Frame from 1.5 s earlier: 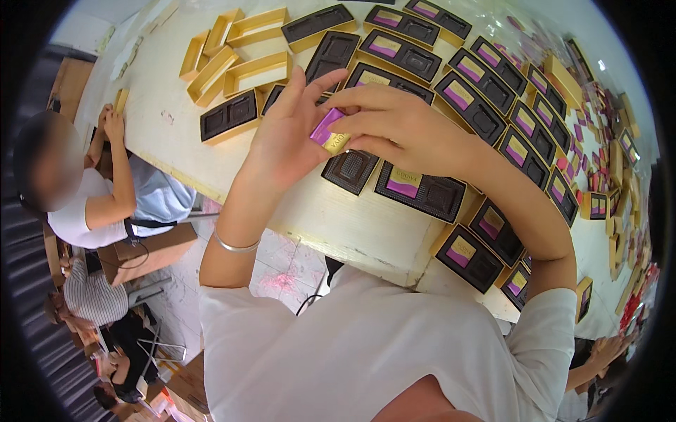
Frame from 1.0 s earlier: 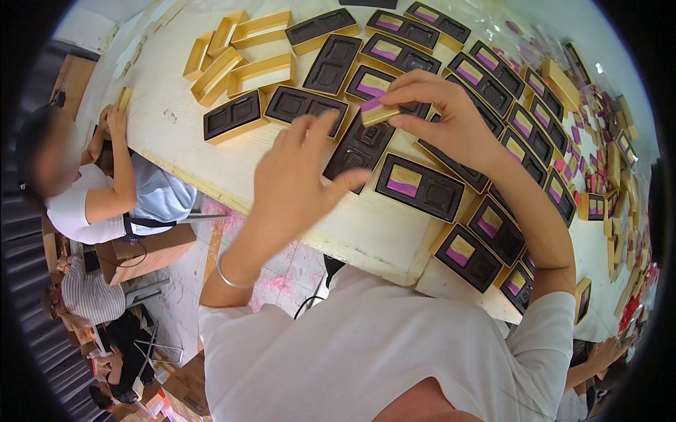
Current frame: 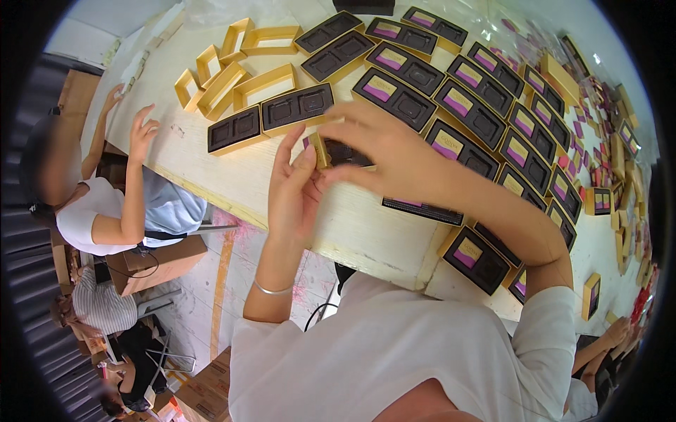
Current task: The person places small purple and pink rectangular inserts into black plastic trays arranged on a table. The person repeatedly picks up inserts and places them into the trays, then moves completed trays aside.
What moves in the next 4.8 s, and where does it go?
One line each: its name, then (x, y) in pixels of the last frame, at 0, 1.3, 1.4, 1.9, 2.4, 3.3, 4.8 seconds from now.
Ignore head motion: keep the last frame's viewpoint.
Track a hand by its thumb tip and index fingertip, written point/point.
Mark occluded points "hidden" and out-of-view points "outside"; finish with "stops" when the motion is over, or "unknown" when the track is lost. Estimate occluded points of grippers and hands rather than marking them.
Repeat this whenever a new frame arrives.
black tray in gold box: (351, 154) (435, 202) stops
pink and gold insert: hidden (603, 180) (603, 180) (598, 178) (603, 169) (547, 98) (557, 101)
pink and gold insert: hidden (583, 197) (583, 194) (583, 178) (581, 160) (536, 97) (562, 135)
left hand: (307, 146)/(305, 126) (297, 138)/(288, 117) (361, 141)/(359, 120) (572, 210)/(581, 195) (598, 159)/(587, 159) (559, 85)/(552, 102) (557, 158)/(563, 132)
right hand: (338, 172)/(325, 143) (518, 90)/(515, 79) (568, 136)/(582, 113) (593, 183)/(600, 170) (607, 176)/(598, 161) (543, 99)/(542, 94) (552, 162)/(558, 153)

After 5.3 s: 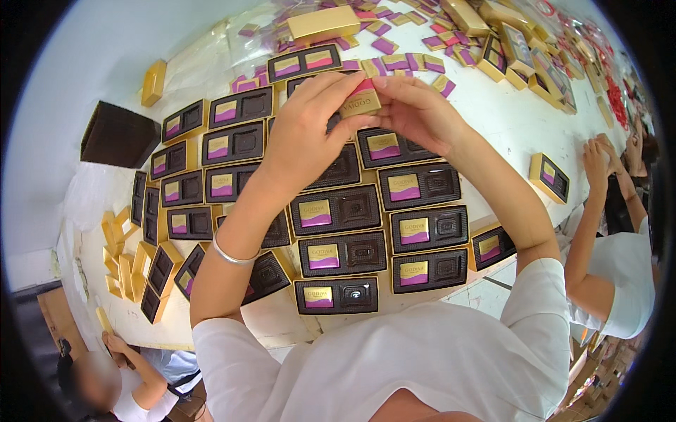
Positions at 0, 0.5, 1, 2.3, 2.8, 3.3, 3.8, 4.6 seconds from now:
pink and gold insert: (360, 99) (327, 117) (322, 133) (326, 123) stops
pink and gold insert: hidden hidden hidden (443, 129) (417, 143) (414, 127) stops
pink and gold insert: hidden hidden hidden hidden hidden (442, 34) (466, 103) (437, 163)
left hand: (363, 121)/(363, 73) (316, 108)/(306, 80) (312, 135)/(308, 115) (428, 120)/(428, 119) (406, 194)/(401, 133) (401, 197)/(406, 144) (407, 183)/(406, 137) (403, 183)/(404, 139)
right hand: (381, 78)/(356, 83) (323, 106)/(312, 90) (335, 139)/(325, 126) (446, 131)/(439, 103) (415, 152)/(415, 142) (435, 45)/(436, 37) (462, 112)/(457, 96) (442, 62)/(443, 57)

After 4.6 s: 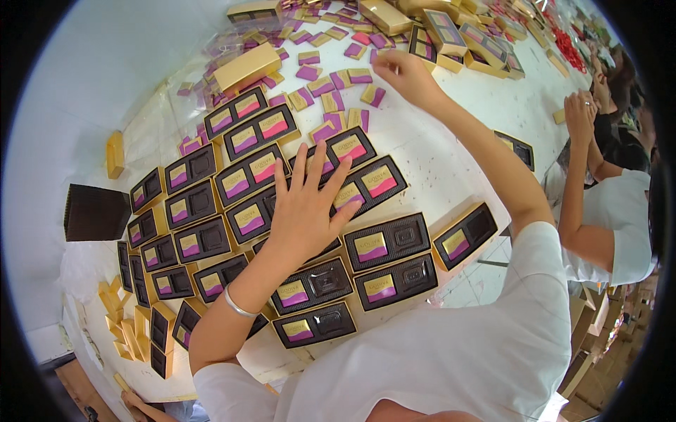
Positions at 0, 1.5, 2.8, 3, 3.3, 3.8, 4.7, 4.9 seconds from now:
pink and gold insert: (355, 51) (409, 217) (405, 224) (405, 224) (405, 224) (405, 224) hidden hidden
left hand: (355, 204)/(348, 161) (390, 212)/(396, 176) (387, 279)/(382, 225) (386, 274)/(377, 220) (386, 268)/(380, 220) (402, 267)/(387, 219) (403, 67)/(399, 52) (399, 68)/(388, 56)
right hand: (375, 71)/(376, 65) (427, 235)/(418, 215) (427, 207)/(418, 195) (411, 117)/(404, 93) (390, 54)/(395, 29) (384, 54)/(397, 23) (496, 30)/(491, 28) (483, 20)/(480, 15)

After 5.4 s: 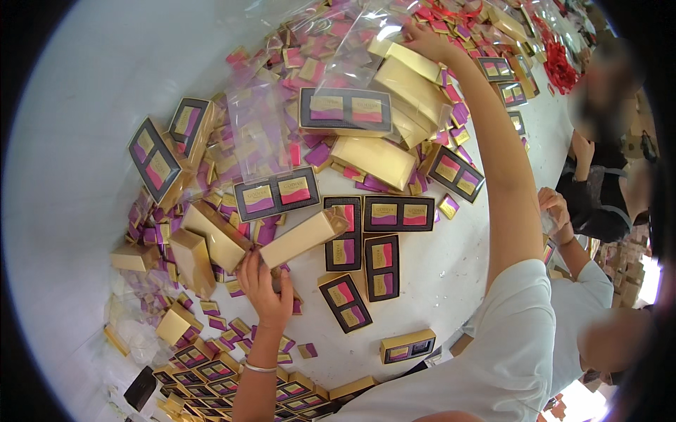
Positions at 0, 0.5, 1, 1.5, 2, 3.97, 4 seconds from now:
bunch of pink and gold inserts: hidden hidden hidden (455, 55) (335, 312) (310, 418) (312, 421)
left hand: (282, 274)/(270, 259) (283, 274)/(269, 260) (282, 275)/(269, 261) (279, 278)/(268, 264) (289, 280)/(334, 266) (287, 397)/(319, 385) (290, 399)/(322, 385)
right hand: (393, 46)/(396, 24) (391, 40)/(396, 20) (377, 41)/(388, 21) (456, 37)/(454, 39) (361, 336)/(341, 308) (334, 417)/(325, 410) outside

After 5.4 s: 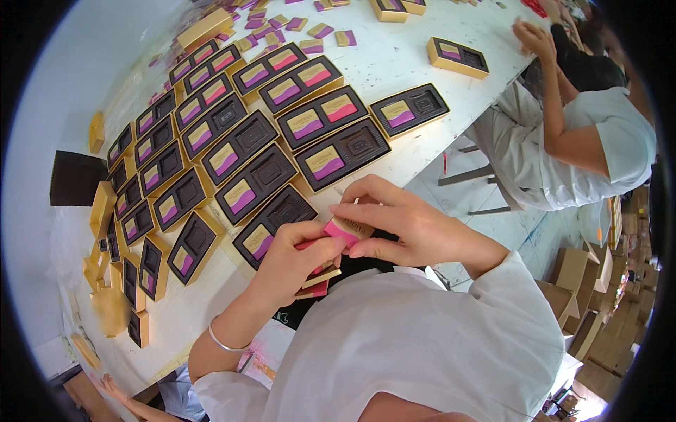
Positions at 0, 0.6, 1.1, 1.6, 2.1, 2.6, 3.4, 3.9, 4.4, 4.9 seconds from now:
bunch of pink and gold inserts: (317, 270) (351, 255) (382, 194) (394, 201) (408, 193) (387, 215) (351, 220) (328, 226) (340, 240) (342, 235)
pink and gold insert: (349, 229) (425, 110) (422, 100) stops
pink and gold insert: hidden hidden hidden (421, 158) (464, 99) (471, 61) (452, 42) stops
pink and gold insert: hidden hidden hidden hidden hidden hidden hidden (360, 170) (373, 201) (362, 188)
left hand: (338, 239)/(345, 254) (359, 221)/(384, 221) (363, 139)/(408, 152) (406, 151)/(423, 175) (414, 143)/(428, 147) (392, 168)/(414, 174) (322, 161)/(369, 157) (321, 174)/(357, 167) (344, 187)/(372, 199) (359, 200)/(370, 201)
right hand: (357, 252)/(337, 213) (434, 122)/(420, 110) (438, 98)/(433, 78) (431, 149)/(422, 137) (459, 108)/(450, 92) (474, 65)/(465, 57) (394, 175)/(382, 151) (372, 155)/(362, 148) (395, 201)/(390, 190) (384, 209)/(369, 182)

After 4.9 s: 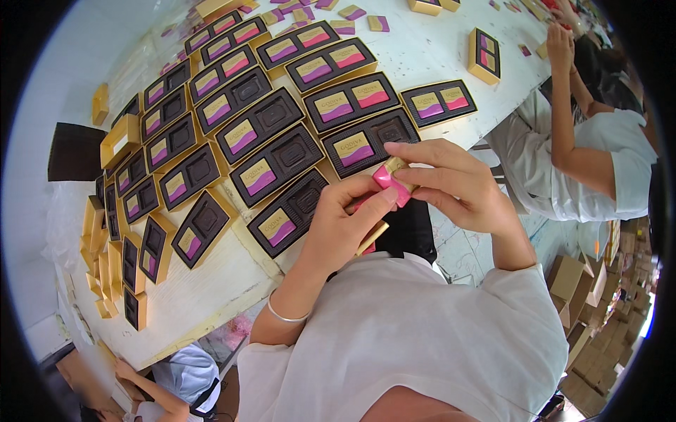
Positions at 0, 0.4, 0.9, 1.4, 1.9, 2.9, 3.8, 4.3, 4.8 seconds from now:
bunch of pink and gold inserts: (368, 227) (379, 241) (252, 251) (239, 187) (227, 167) (188, 160) (211, 183) (200, 167) (209, 168)
pink and gold insert: (393, 180) (405, 140) (390, 134) hidden hidden (377, 140) stops
pink and gold insert: hidden hidden hidden (256, 140) (243, 116) (257, 91) (237, 95) (221, 99) (221, 99)
pink and gold insert: hidden hidden hidden hidden hidden hidden (217, 112) (277, 115) (268, 119)
left hand: (390, 193)/(399, 194) (393, 183)/(415, 195) (232, 191)/(296, 191) (192, 108)/(277, 109) (219, 117)/(235, 126) (158, 111)/(200, 101) (198, 116)/(236, 116) (187, 111)/(218, 105) (186, 111)/(232, 110)
right hand: (413, 204)/(403, 175) (418, 156)/(412, 136) (399, 139)/(398, 133) (271, 151)/(250, 136) (245, 147)/(227, 104) (250, 90)/(251, 82) (224, 104)/(221, 98) (299, 116)/(284, 112) (275, 120)/(269, 110)

